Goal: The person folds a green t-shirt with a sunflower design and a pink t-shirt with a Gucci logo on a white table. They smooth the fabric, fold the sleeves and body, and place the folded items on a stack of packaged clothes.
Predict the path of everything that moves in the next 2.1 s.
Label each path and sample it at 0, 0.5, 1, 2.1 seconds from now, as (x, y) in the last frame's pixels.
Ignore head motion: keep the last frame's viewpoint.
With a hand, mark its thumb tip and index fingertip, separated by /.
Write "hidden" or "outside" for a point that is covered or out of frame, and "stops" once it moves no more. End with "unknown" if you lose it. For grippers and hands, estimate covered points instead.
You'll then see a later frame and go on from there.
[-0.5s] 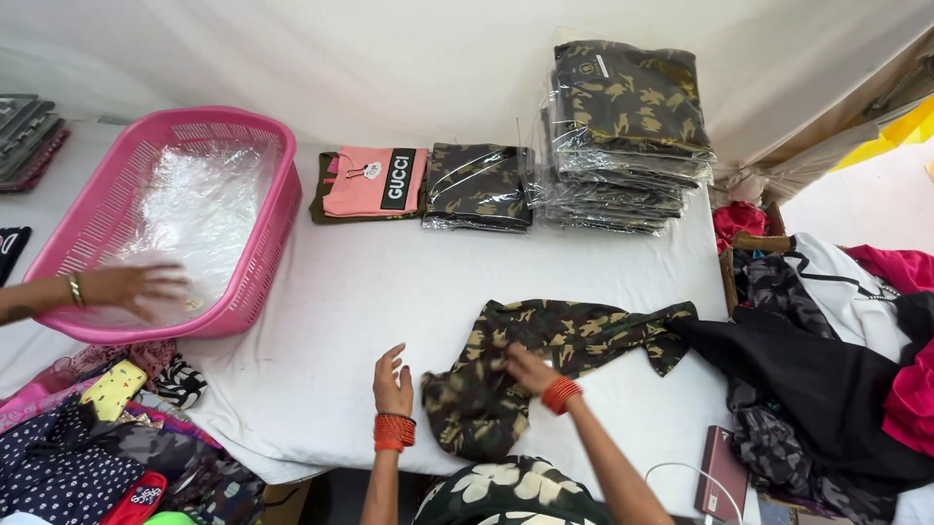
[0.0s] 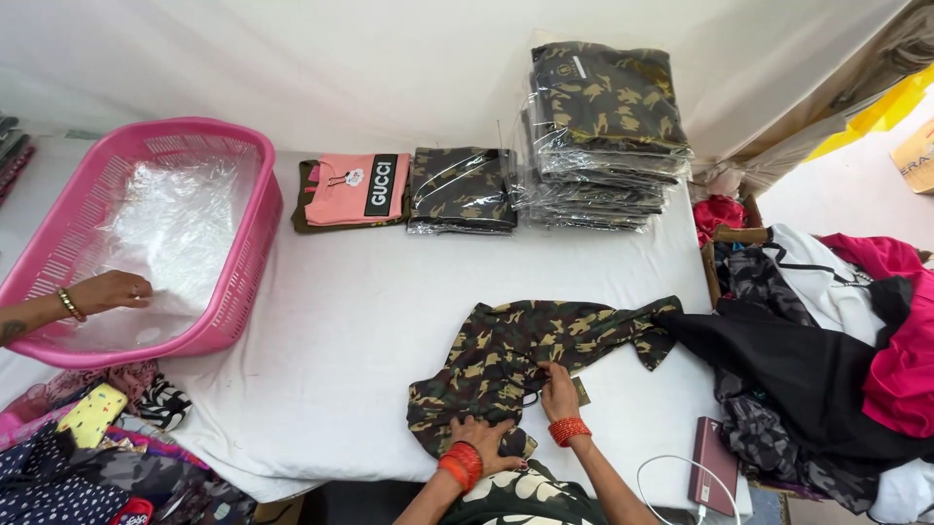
camouflage garment: (511, 362) (498, 375) (469, 419) (616, 307)
left hand: (524, 464)/(514, 424) (418, 333)/(429, 318) (371, 268)/(412, 267) (494, 281)/(503, 239)
right hand: (550, 383)/(541, 360) (551, 357)/(557, 333) (498, 362)/(537, 254) (791, 89)/(749, 107)

